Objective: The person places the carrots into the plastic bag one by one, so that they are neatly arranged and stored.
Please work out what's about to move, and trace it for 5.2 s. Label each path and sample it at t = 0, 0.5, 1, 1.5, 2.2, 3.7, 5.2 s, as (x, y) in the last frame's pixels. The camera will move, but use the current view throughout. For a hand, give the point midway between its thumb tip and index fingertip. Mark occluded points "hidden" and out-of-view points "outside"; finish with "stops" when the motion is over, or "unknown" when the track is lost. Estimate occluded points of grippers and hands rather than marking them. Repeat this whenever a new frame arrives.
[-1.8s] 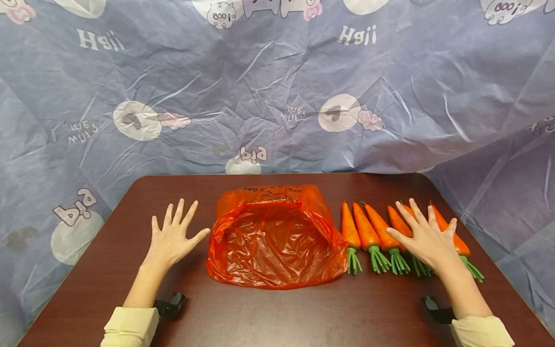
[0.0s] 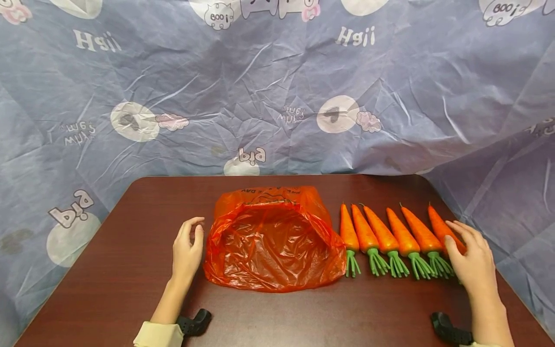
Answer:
orange carrot with green leaves: (448, 237) (448, 237) (448, 237) (447, 236) (447, 237) (451, 237) (396, 231)
left hand: (208, 223) (208, 229) (218, 229) (229, 233) stops
right hand: (455, 229) (465, 236) (464, 239) (459, 242) (461, 246) (460, 243) (402, 238)

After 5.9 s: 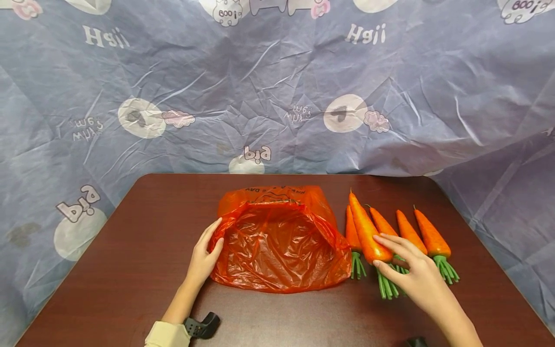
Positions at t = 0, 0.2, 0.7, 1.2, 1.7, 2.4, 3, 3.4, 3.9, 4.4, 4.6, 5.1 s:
orange carrot with green leaves: (371, 239) (364, 241) (341, 250) (318, 254) (295, 255) (271, 252) (250, 240) (242, 233) (239, 229) (238, 231) stops
right hand: (379, 250) (372, 253) (351, 263) (329, 266) (305, 265) (276, 258) (255, 243) (246, 236) (241, 229) (239, 232) stops

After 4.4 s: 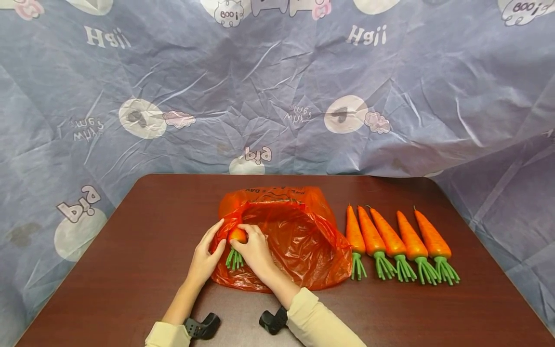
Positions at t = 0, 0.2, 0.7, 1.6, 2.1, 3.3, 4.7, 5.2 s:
right hand: (240, 233) (239, 234) (238, 236) (247, 230) (252, 228) (284, 234) (352, 232) (384, 230)

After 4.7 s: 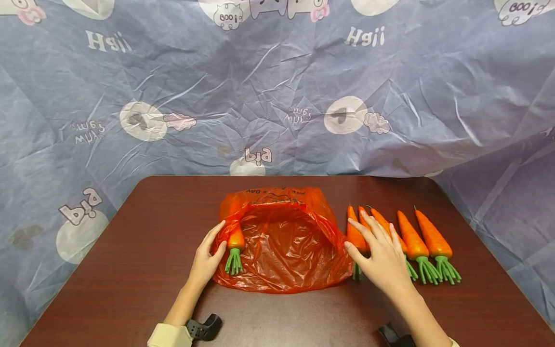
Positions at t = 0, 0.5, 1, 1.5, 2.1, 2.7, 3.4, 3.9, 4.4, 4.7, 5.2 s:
orange carrot with green leaves: (435, 239) (435, 239) (435, 239) (435, 239) (434, 238) (435, 238) (444, 233) (433, 224) (416, 223) (401, 224) (375, 229)
right hand: (352, 232) (385, 230) (418, 232) (439, 235) (440, 240) (440, 242) (447, 235) (437, 227) (419, 227) (404, 229) (379, 235)

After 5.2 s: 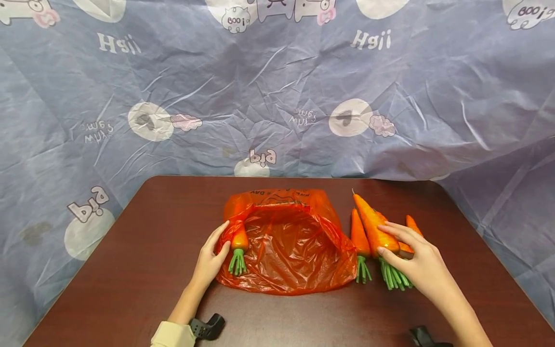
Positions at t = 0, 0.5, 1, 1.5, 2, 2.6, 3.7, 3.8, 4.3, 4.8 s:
orange carrot with green leaves: (379, 231) (355, 239) (331, 245) (307, 247) (287, 242) (271, 233) (254, 230) stops
right hand: (383, 238) (361, 246) (338, 254) (313, 254) (291, 249) (272, 238) (254, 235) stops

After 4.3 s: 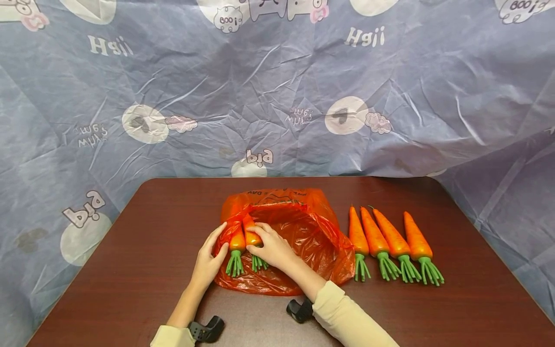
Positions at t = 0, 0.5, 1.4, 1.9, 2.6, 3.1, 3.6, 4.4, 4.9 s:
right hand: (252, 237) (256, 238) (275, 231) (293, 232) (323, 230) (350, 233) (377, 226) (413, 232) (418, 241)

